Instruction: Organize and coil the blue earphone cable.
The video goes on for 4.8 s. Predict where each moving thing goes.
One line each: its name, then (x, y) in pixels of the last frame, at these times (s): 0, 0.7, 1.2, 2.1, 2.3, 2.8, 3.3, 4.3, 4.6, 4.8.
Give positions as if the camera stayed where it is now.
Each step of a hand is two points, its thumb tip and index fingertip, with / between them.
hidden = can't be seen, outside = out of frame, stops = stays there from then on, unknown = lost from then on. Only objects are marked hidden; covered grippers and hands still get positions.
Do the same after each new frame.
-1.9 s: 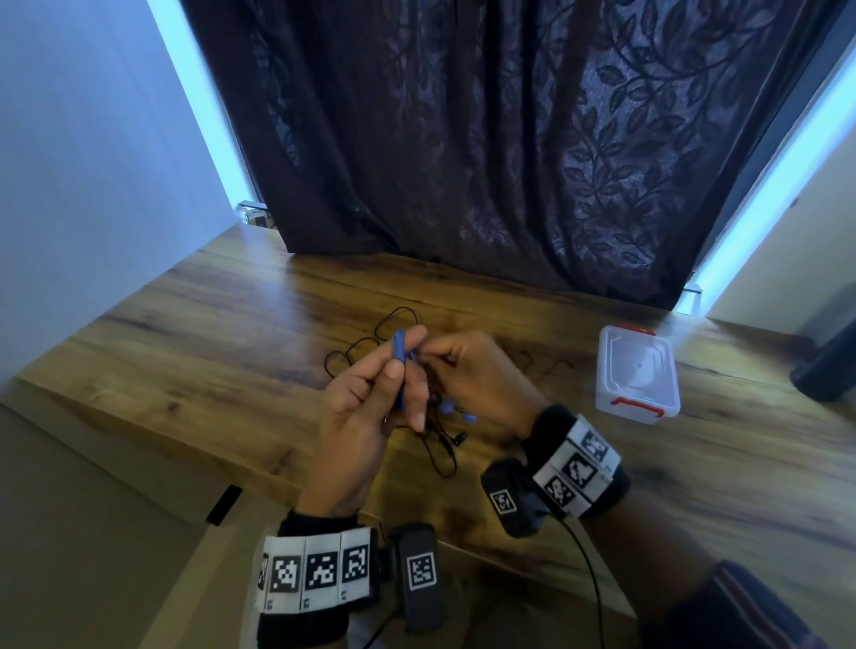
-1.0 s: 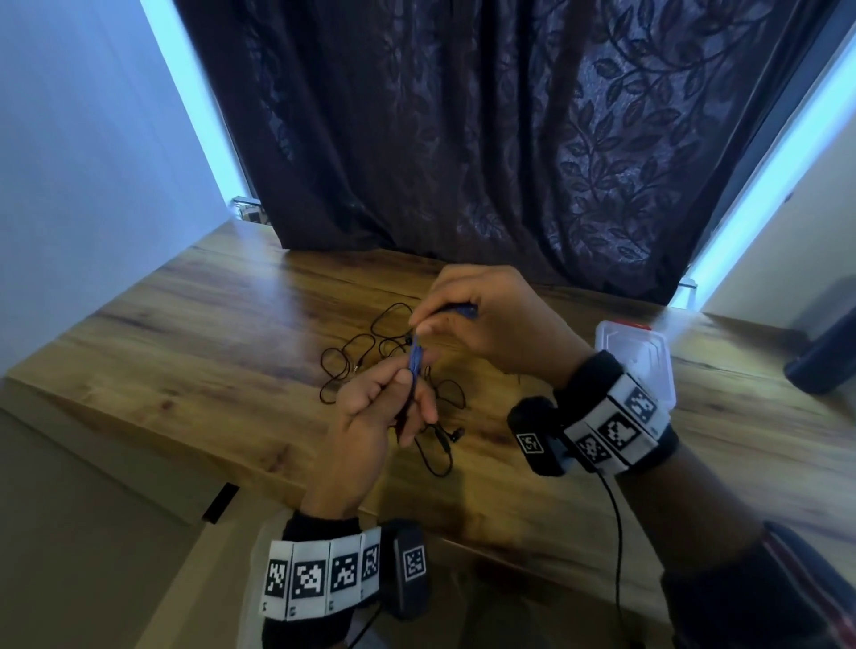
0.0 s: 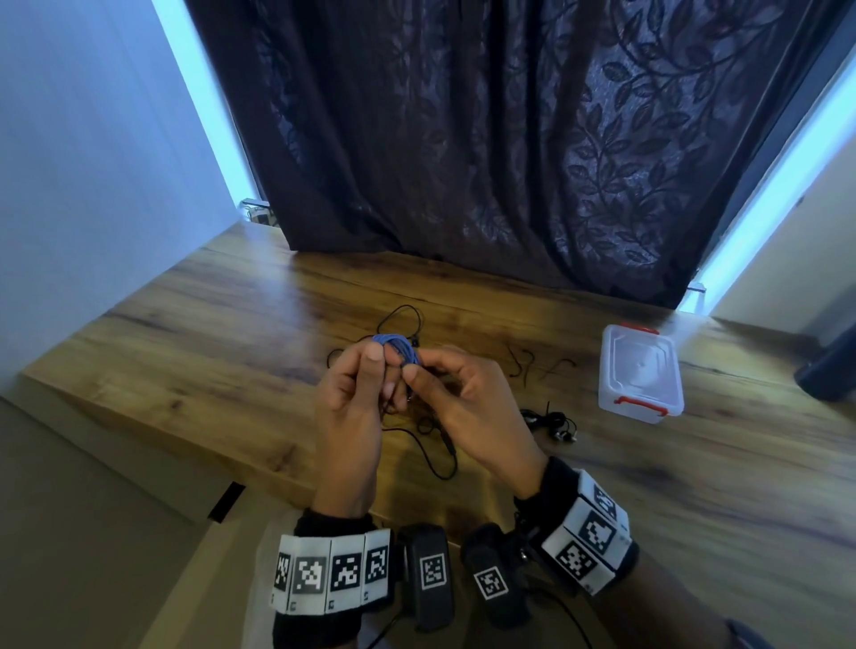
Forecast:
blue earphone cable: (396, 349) (390, 379) (434, 387) (433, 381) (424, 378) (412, 372) (395, 364) (379, 364) (371, 358) (368, 357)
black twist tie: (562, 363) (562, 363) (562, 363) hidden hidden hidden (438, 330) (400, 344) (390, 362) (384, 378)
left hand: (372, 346)/(397, 363) (371, 349)/(397, 366) (434, 379)/(445, 408) (424, 387)/(426, 391) (414, 382)/(415, 384) (401, 376)/(403, 378) (380, 367)/(381, 373) (369, 364)/(364, 354) (355, 357)/(352, 364) (350, 354)/(348, 365)
right hand: (410, 371)/(396, 364) (431, 387)/(421, 363) (435, 387)/(426, 374) (529, 365)/(522, 358) (559, 379)/(553, 379) (552, 360)/(541, 360) (456, 332)/(449, 334) (408, 330)/(409, 330) (402, 365)/(406, 363) (396, 381)/(400, 379)

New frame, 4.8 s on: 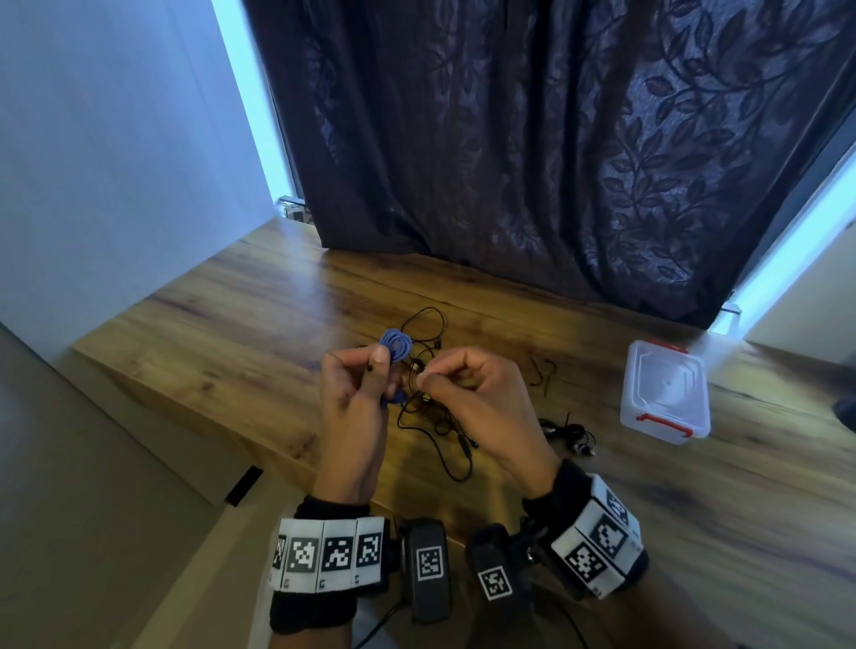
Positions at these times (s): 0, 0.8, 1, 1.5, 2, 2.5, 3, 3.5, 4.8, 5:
blue earphone cable: (395, 352) (390, 351) (380, 362) (391, 352) (386, 352) (382, 356) (359, 380) (386, 387) (399, 378) (411, 379)
black twist tie: (411, 373) (394, 373) (391, 357) (390, 366) (389, 358) (388, 358) (395, 361) (409, 364) (430, 367) hidden
left hand: (378, 348)/(375, 358) (395, 348)/(391, 360) (395, 356)/(396, 366) (387, 348)/(380, 364) (392, 357)/(395, 359) (391, 356)/(394, 360) (407, 362)/(400, 367) (404, 370)/(407, 374) (438, 378)/(429, 390) (450, 374)/(437, 392)
right hand: (420, 377)/(425, 376) (402, 387)/(406, 376) (399, 370)/(403, 356) (403, 388)/(403, 375) (400, 376)/(394, 361) (399, 375)/(393, 362) (405, 367)/(397, 358) (416, 371)/(420, 365) (436, 363)/(433, 358) (451, 369)/(437, 355)

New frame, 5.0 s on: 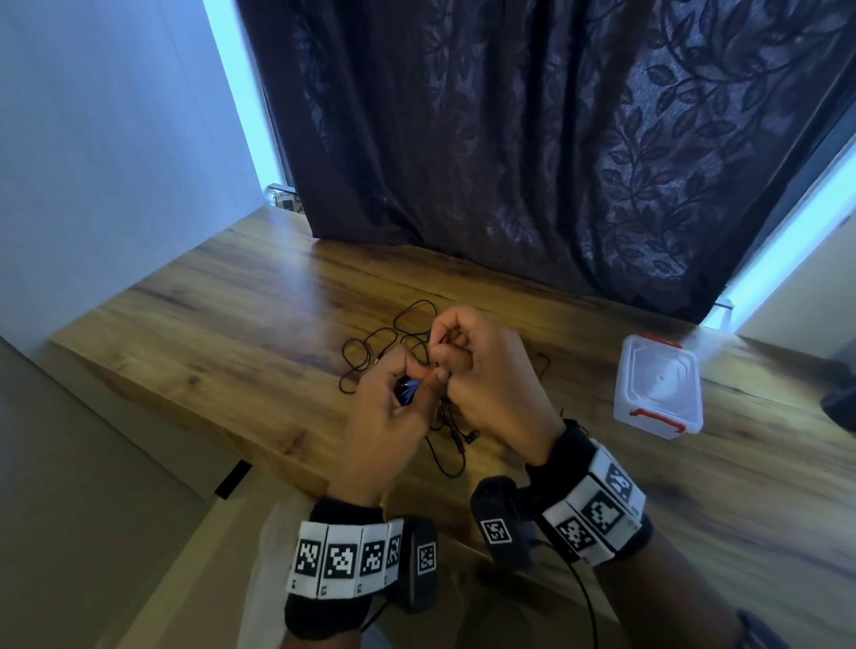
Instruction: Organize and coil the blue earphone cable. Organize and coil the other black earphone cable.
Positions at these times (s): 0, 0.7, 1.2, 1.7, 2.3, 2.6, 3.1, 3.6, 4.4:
blue earphone cable: (408, 389) (549, 393) (559, 411) stops
black earphone cable: (448, 431) (448, 431) (448, 431) (441, 376) (441, 391) (421, 376) (448, 358) (451, 351) (436, 356)
left hand: (445, 371)/(432, 389) (379, 366)/(377, 354) (372, 373)/(381, 362) (433, 400)/(443, 385) (389, 369)/(402, 361) (407, 368)/(414, 353) (412, 392)/(412, 379) (382, 391)/(379, 383) (416, 384)/(414, 372)
right hand: (446, 365)/(432, 351) (576, 385)/(572, 383) (422, 446)/(432, 423) (473, 349)/(461, 343) (500, 372)/(490, 356) (448, 371)/(446, 321) (493, 319)/(489, 316) (554, 324)/(552, 324) (452, 349)/(442, 345)

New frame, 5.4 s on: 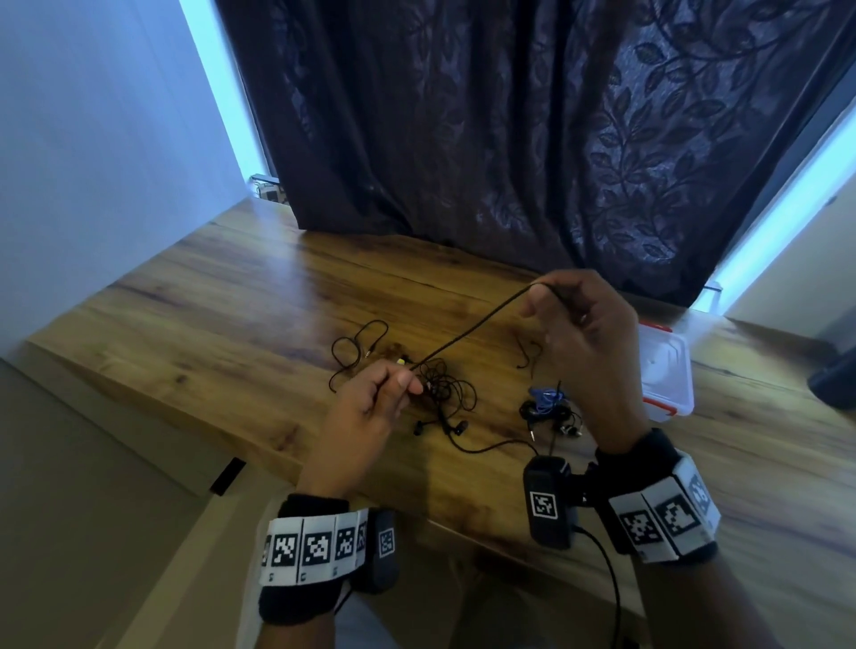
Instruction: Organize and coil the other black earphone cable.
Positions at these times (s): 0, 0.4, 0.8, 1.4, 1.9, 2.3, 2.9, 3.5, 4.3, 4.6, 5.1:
black earphone cable: (468, 331) (442, 382) (416, 353) (398, 389) (413, 375) (398, 376) (397, 375) (409, 364) (421, 353) (387, 357) (386, 365)
left hand: (406, 373)/(421, 389) (407, 358)/(425, 378) (397, 361)/(424, 381) (396, 365)/(399, 319) (415, 372)/(444, 350) (404, 377)/(415, 345) (412, 366)/(420, 329) (399, 370)/(441, 347) (412, 367)/(448, 359) (389, 352)/(403, 309) (371, 339)/(373, 301)
right hand: (538, 289)/(534, 290) (437, 393)/(425, 335) (440, 340)/(428, 336) (421, 408)/(411, 400) (440, 343)/(436, 338) (424, 433)/(413, 429) (407, 427)/(391, 434) (433, 315)/(423, 308) (441, 316)/(430, 313) (416, 395)/(399, 406) (418, 426)/(413, 436)

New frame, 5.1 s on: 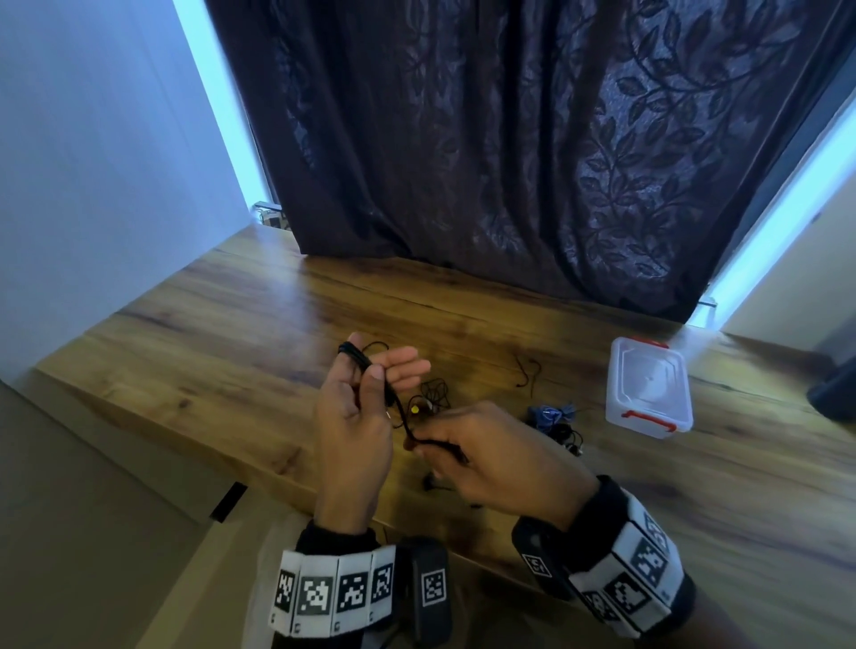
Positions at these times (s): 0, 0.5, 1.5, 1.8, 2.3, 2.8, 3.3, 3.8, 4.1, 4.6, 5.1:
black earphone cable: (385, 388) (416, 390) (397, 399) (394, 390) (394, 394) (404, 392) (381, 387) (353, 404) (387, 394) (402, 402) (395, 404)
left hand: (370, 362)/(371, 326) (411, 392)/(440, 390) (392, 399)/(418, 418) (382, 386)/(416, 388) (369, 380)/(388, 388) (383, 361)/(397, 404) (351, 351)/(392, 364) (330, 359)/(354, 389) (362, 356)/(427, 383) (389, 370)/(414, 407) (392, 380)/(391, 387)
right hand: (417, 448)/(413, 458) (446, 352)/(432, 354) (420, 394)/(405, 401) (418, 362)/(409, 355) (420, 384)/(398, 391) (405, 392)/(396, 399) (390, 371)/(380, 379) (402, 412)/(386, 404) (392, 402)/(376, 364) (402, 406)/(392, 399) (411, 389)/(411, 378)

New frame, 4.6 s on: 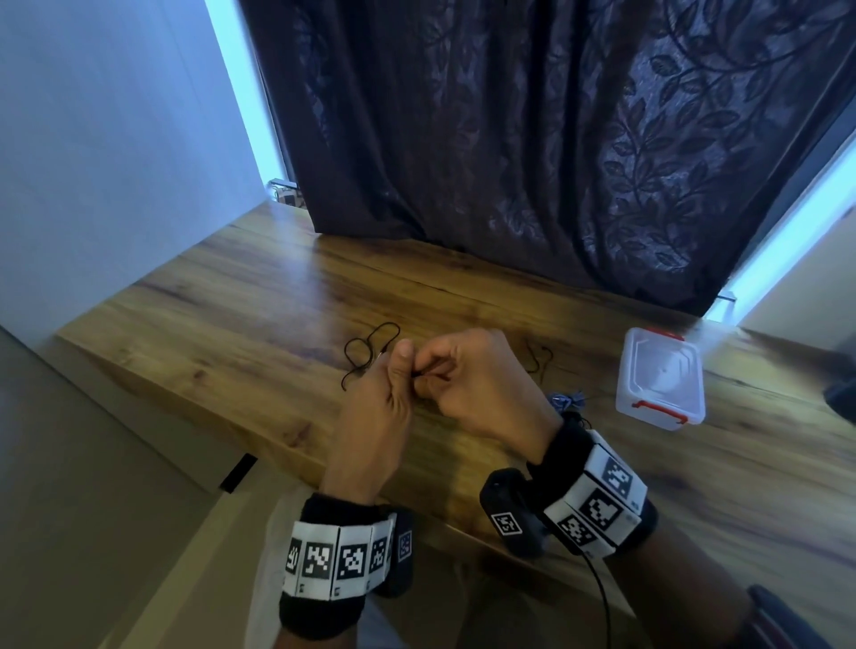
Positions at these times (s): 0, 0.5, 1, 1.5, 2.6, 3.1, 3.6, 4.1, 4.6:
black earphone cable: (416, 379) (409, 381) (413, 366) (389, 359) (359, 344) (355, 343) (353, 349) (328, 370) (339, 355)
black twist tie: (547, 360) (547, 360) (547, 360) (544, 354) (336, 338) (332, 344) (350, 371) (331, 344) (334, 343)
left hand: (405, 345)/(427, 384) (407, 356)/(405, 364) (415, 361)/(409, 374) (387, 364)/(388, 371) (345, 351)/(343, 363) (336, 347)/(338, 345) (341, 349)/(338, 358) (343, 351)/(339, 357) (339, 347)/(340, 347)
right hand: (416, 382)/(406, 375) (425, 366)/(426, 355) (440, 359)/(434, 346) (546, 364)/(557, 364) (356, 347)/(344, 335) (366, 357)/(347, 346) (358, 378)/(378, 341) (343, 359)/(350, 336) (361, 362)/(352, 340)

